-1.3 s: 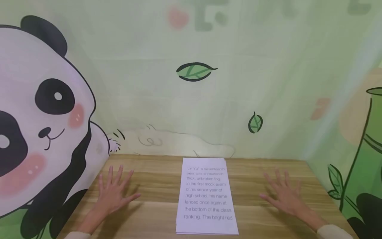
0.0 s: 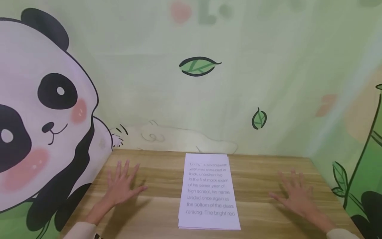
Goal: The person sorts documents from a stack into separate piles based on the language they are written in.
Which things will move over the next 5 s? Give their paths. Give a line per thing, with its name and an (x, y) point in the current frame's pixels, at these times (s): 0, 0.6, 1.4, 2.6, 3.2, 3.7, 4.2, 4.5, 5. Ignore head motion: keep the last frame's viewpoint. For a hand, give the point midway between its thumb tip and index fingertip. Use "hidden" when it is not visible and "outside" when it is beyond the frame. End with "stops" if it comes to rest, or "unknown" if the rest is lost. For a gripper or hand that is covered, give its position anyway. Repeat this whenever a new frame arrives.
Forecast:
white sheet with English text: (209, 190) (209, 190) (209, 190) (211, 189) (207, 189) (198, 191) (182, 187) (169, 187) (158, 187)
left hand: (145, 171) (155, 173) (177, 188) (186, 189) (182, 185) (174, 187) (158, 186) (147, 185) (135, 184)
right hand: (266, 177) (256, 180) (233, 186) (228, 186) (228, 188) (220, 189) (205, 183) (191, 181) (181, 181)

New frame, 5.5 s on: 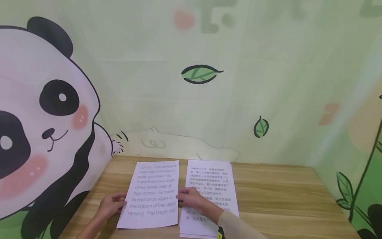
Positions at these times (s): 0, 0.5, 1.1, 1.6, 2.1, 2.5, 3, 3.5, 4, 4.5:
white sheet with Chinese text: (211, 195) (211, 195) (211, 195) (211, 195) (215, 199) (213, 200) (212, 198) (222, 198) (242, 196) (265, 197)
left hand: (129, 192) (128, 186) (171, 190) (182, 196) (185, 199) (184, 195) (183, 197) (192, 197) (211, 195) (232, 195)
right hand: (176, 187) (183, 187) (219, 191) (232, 194) (231, 195) (231, 194) (231, 196) (241, 195) (261, 197) (280, 200)

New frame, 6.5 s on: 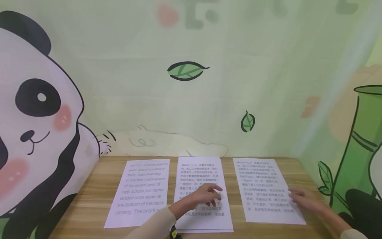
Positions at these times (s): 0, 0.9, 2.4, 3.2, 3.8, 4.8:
white sheet with Chinese text: (201, 191) (201, 191) (201, 191) (200, 194) (201, 194) (216, 185)
left hand: (217, 188) (171, 193) (174, 195) (172, 194) (175, 198) (189, 192)
right hand: (279, 187) (237, 187) (222, 194) (219, 193) (220, 194) (236, 187)

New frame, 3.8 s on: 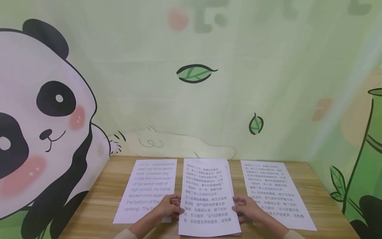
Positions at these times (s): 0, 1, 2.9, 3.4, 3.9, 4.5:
white sheet with Chinese text: (208, 196) (223, 187) (279, 191) (275, 192) stops
left hand: (183, 199) (197, 193) (248, 187) (246, 189) (242, 187) (221, 186)
right hand: (228, 196) (243, 190) unknown

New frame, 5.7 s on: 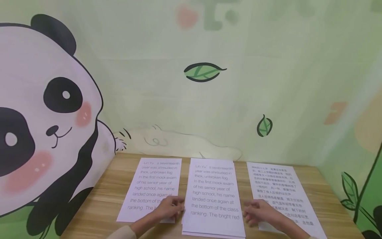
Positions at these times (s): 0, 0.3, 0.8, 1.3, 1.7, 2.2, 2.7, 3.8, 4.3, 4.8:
white sheet with English text: (213, 195) (213, 195) (213, 195) (213, 196) (213, 195) (213, 192) (197, 186) (156, 188) (153, 189) (152, 189)
left hand: (183, 197) (184, 197) (184, 199) (185, 199) (186, 197) (184, 196) (169, 193) (132, 192) (128, 193) (132, 188)
right hand: (239, 199) (236, 203) (237, 203) (236, 200) (236, 201) (234, 197) (220, 194) (179, 190) (175, 192) (192, 196)

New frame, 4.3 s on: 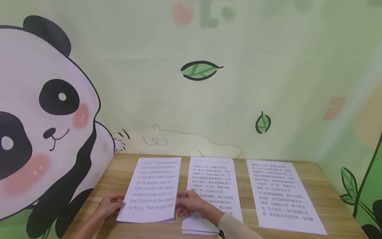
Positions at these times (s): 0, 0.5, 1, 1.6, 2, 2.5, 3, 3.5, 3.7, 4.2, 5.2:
white sheet with Chinese text: (213, 194) (213, 194) (213, 194) (213, 194) (213, 194) (214, 199) (217, 200) (219, 197) (220, 197) (226, 199) (255, 192)
left hand: (128, 194) (132, 188) (175, 197) (188, 199) (187, 196) (187, 195) (188, 196) (190, 196) (190, 196) (195, 194) (223, 192)
right hand: (175, 191) (192, 195) (224, 193) (236, 196) (235, 197) (237, 196) (234, 198) (235, 197) (236, 196) (244, 193) (273, 192)

